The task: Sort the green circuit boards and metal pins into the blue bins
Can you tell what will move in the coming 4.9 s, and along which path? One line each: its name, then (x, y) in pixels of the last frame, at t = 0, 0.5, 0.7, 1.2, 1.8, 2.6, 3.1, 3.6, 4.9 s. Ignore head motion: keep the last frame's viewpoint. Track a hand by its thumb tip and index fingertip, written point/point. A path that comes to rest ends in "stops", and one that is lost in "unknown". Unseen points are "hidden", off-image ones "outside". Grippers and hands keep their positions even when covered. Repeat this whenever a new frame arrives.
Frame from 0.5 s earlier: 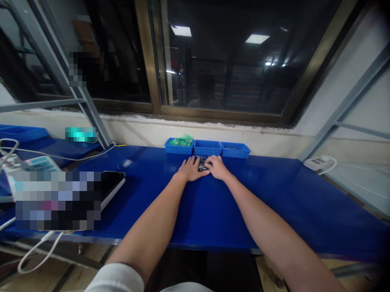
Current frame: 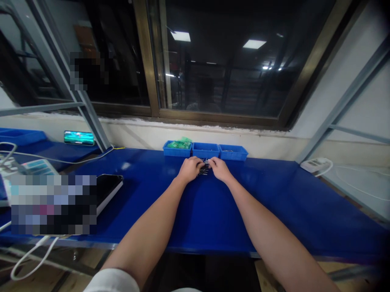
metal pin: (207, 163) (211, 162) (216, 161) (226, 152) hidden hidden hidden hidden hidden
metal pin: hidden hidden hidden hidden hidden (210, 164) (207, 161) (208, 162) (219, 160)
left hand: (203, 163)/(204, 165) (200, 160)/(201, 160) (193, 155)/(192, 162) (195, 158)/(193, 166) (207, 175)/(197, 160) (208, 170)/(196, 160) (206, 162)/(205, 164) (207, 164)/(206, 165) (197, 162)/(197, 157)
right hand: (208, 160)/(208, 165) (215, 155)/(213, 161) (225, 149)/(220, 160) (238, 146)/(227, 150) (215, 161)/(214, 160) (212, 163)/(210, 164) (210, 159)/(209, 160) (209, 159)/(209, 160) (222, 158)/(220, 161)

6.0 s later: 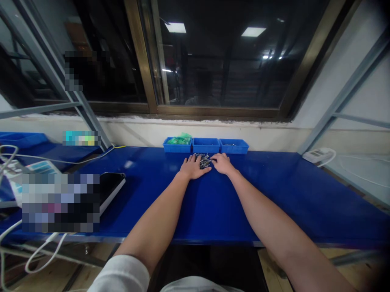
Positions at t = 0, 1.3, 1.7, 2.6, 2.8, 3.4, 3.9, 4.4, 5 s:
metal pin: (210, 160) (207, 156) (207, 157) (222, 151) hidden hidden hidden hidden hidden
left hand: (210, 168)/(201, 155) (205, 158)/(207, 160) (202, 158)/(205, 157) (198, 155)/(199, 152) (198, 155)/(199, 152) (211, 169)/(202, 157) (211, 169)/(202, 157) (206, 161)/(206, 157) (202, 158)/(204, 159)
right hand: (213, 161)/(209, 160) (209, 158)/(208, 158) (208, 159)/(209, 158) (225, 147)/(223, 151) (228, 146)/(228, 141) (210, 163)/(208, 162) (210, 164)/(208, 164) (213, 159)/(212, 160) (211, 159)/(210, 156)

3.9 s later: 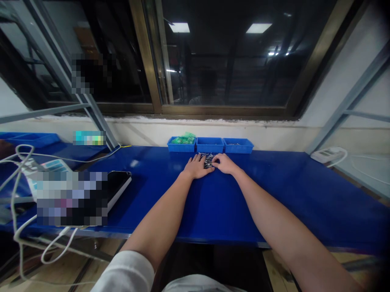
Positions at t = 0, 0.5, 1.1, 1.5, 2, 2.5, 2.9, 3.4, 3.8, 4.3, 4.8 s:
metal pin: (211, 161) (214, 157) (211, 156) (211, 157) (225, 150) hidden hidden hidden hidden hidden hidden
metal pin: hidden hidden hidden hidden hidden hidden hidden (213, 157) (212, 156) (213, 157) (221, 152)
left hand: (215, 168)/(206, 156) (210, 160)/(209, 156) (206, 157)/(207, 159) (207, 158)/(207, 159) (200, 155)/(200, 152) (212, 167)/(202, 154) (213, 168)/(203, 155) (214, 167)/(203, 154) (208, 158)/(209, 159) (207, 160)/(207, 154) (199, 157)/(199, 154)
right hand: (213, 164)/(212, 163) (217, 158)/(216, 159) (215, 159)/(214, 155) (216, 158)/(214, 158) (227, 149)/(226, 148) (219, 159)/(217, 157) (212, 159)/(210, 157) (216, 156)/(215, 159) (215, 154)/(215, 161) (215, 155)/(215, 158) (225, 149)/(224, 153)

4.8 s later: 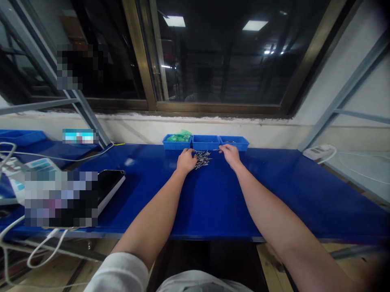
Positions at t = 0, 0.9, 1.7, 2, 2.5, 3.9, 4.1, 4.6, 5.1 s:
left hand: (195, 155)/(195, 152) (202, 160)/(203, 159) (205, 158)/(207, 156) (205, 157)/(207, 158) (201, 155)/(204, 155) (202, 157)/(198, 153) (202, 157)/(197, 151) (205, 157)/(205, 158) (204, 156)/(206, 158)
right hand: (221, 146)/(219, 151) (208, 158)/(208, 160) (210, 153)/(209, 157) (211, 151)/(211, 157) (209, 153)/(209, 154) (213, 158)/(210, 155) (213, 158)/(212, 159) (206, 155)/(206, 158) (211, 155)/(209, 156)

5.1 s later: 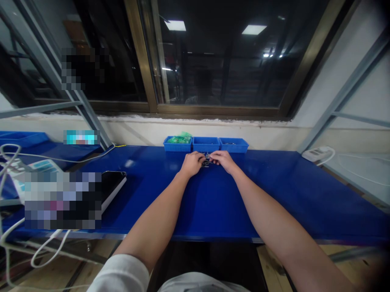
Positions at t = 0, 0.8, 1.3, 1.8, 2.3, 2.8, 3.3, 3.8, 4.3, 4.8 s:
left hand: (205, 158)/(206, 159) (200, 157)/(196, 154) (210, 166)/(201, 156) (208, 163)/(202, 154) (203, 157)/(204, 161) (203, 157)/(205, 154) (207, 164)/(201, 153) stops
right hand: (211, 156)/(209, 157) (226, 146)/(230, 139) (207, 161)/(206, 161) (211, 157)/(209, 159) (208, 157)/(207, 157) (213, 152)/(212, 154) (221, 149)/(225, 142) (211, 161)/(210, 161) (211, 160)/(212, 162) (212, 158)/(212, 161)

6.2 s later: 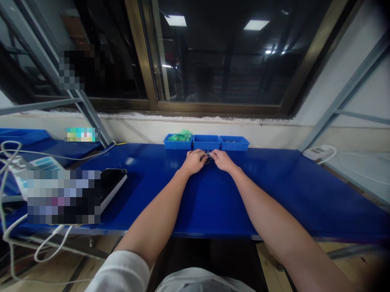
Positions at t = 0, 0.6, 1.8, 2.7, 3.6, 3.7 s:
metal pin: hidden hidden (207, 154) (210, 141) hidden hidden
left hand: (206, 157)/(208, 158) (204, 155)/(203, 152) (207, 158)/(207, 157) (197, 156)/(197, 148) (209, 162)/(199, 153) (209, 161)/(198, 153)
right hand: (210, 154)/(211, 158) (212, 149)/(215, 155) (209, 157)/(208, 159) (215, 145)/(214, 138) (213, 158)/(210, 157) (214, 158)/(212, 158)

